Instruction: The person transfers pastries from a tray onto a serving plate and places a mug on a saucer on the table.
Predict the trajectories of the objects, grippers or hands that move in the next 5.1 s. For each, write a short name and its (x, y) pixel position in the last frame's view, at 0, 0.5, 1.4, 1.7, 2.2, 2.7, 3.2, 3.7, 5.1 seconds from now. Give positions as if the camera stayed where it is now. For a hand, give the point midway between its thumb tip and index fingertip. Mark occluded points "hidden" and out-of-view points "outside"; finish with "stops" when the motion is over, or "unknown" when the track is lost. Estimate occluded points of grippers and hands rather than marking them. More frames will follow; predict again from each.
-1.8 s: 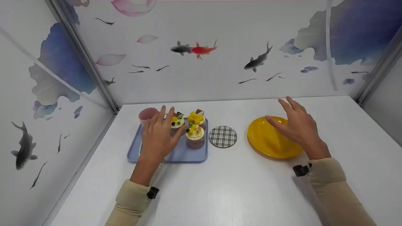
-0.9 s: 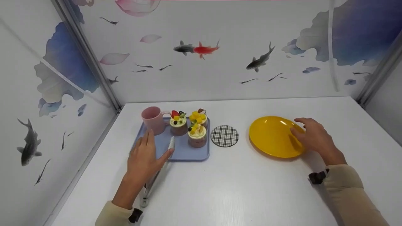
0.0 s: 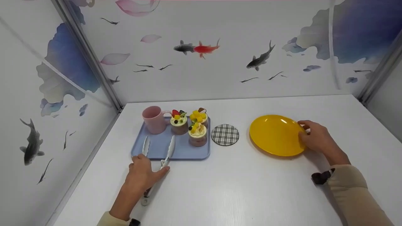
metal serving tongs: (156, 163) (158, 161) (163, 155) (164, 155) (168, 152) (173, 148) (175, 146) (175, 145) (186, 140)
cupcake with mango and blueberry: (198, 134) (198, 134) (198, 134) (198, 134) (198, 134) (198, 134) (198, 134) (198, 133) (208, 127)
left hand: (159, 164) (161, 161) (167, 155) (169, 154) (173, 151) (179, 149) (181, 149) (182, 148) (192, 144)

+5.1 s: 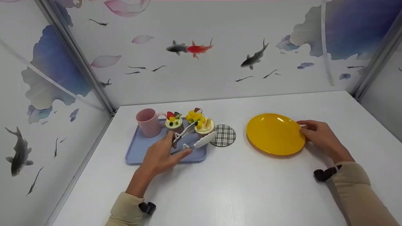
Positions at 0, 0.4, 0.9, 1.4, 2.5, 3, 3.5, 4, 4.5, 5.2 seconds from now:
metal serving tongs: (182, 143) (191, 139) (205, 134) (215, 130) (231, 124) (239, 123) (246, 123) (251, 123) (254, 124) (255, 125)
cupcake with mango and blueberry: (204, 129) (215, 125) (228, 118) (238, 114) (254, 108) (262, 108) (267, 110) (269, 112) (273, 117) (274, 121)
left hand: (188, 147) (198, 140) (210, 132) (220, 129) (237, 124) (245, 125) (251, 125) (255, 126) (258, 127) (260, 126)

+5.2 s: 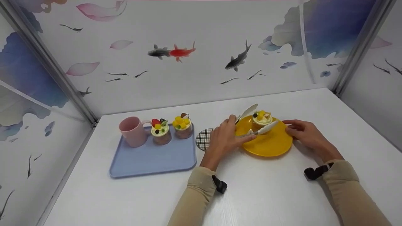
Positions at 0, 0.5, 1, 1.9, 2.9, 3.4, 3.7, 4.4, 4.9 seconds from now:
metal serving tongs: (243, 127) (236, 123) (225, 124) (188, 131) (170, 135) stops
left hand: (248, 128) (241, 124) (231, 125) (192, 132) (175, 133) stops

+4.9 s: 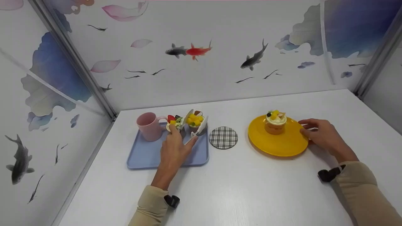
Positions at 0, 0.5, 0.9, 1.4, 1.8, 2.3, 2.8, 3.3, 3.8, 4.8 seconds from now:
metal serving tongs: (187, 132) (190, 134) (190, 136) (189, 136) (190, 135) (194, 134) (203, 135) (211, 137) (221, 136) (236, 134)
cupcake with mango and chocolate: (195, 122) (195, 122) (195, 122) (195, 123) (196, 122) (201, 118) (213, 119) (222, 121) (233, 123) (249, 122)
left hand: (190, 132) (193, 134) (191, 135) (191, 136) (192, 135) (196, 134) (208, 138) (216, 139) (225, 138) (239, 137)

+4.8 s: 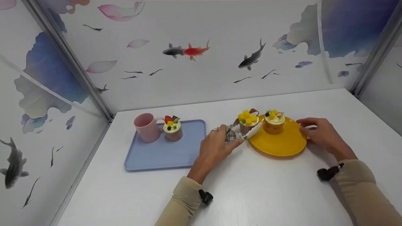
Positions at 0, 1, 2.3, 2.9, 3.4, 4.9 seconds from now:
metal serving tongs: (234, 134) (242, 133) (244, 132) (241, 135) (238, 133) (217, 133)
cupcake with mango and chocolate: (248, 122) (258, 123) (264, 124) stops
left hand: (237, 137) (245, 138) (248, 134) (245, 135) (242, 132) (221, 135)

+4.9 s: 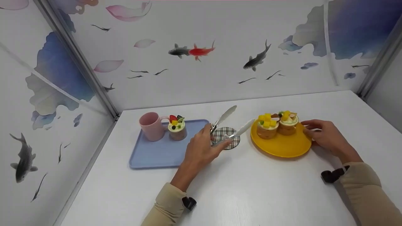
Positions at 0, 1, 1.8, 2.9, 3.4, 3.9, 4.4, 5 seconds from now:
metal serving tongs: (220, 133) (200, 132) (187, 130) (170, 134) (167, 136) (168, 137) stops
left hand: (225, 135) (206, 134) (192, 130) (176, 133) (173, 134) (173, 137) (177, 141) (177, 143)

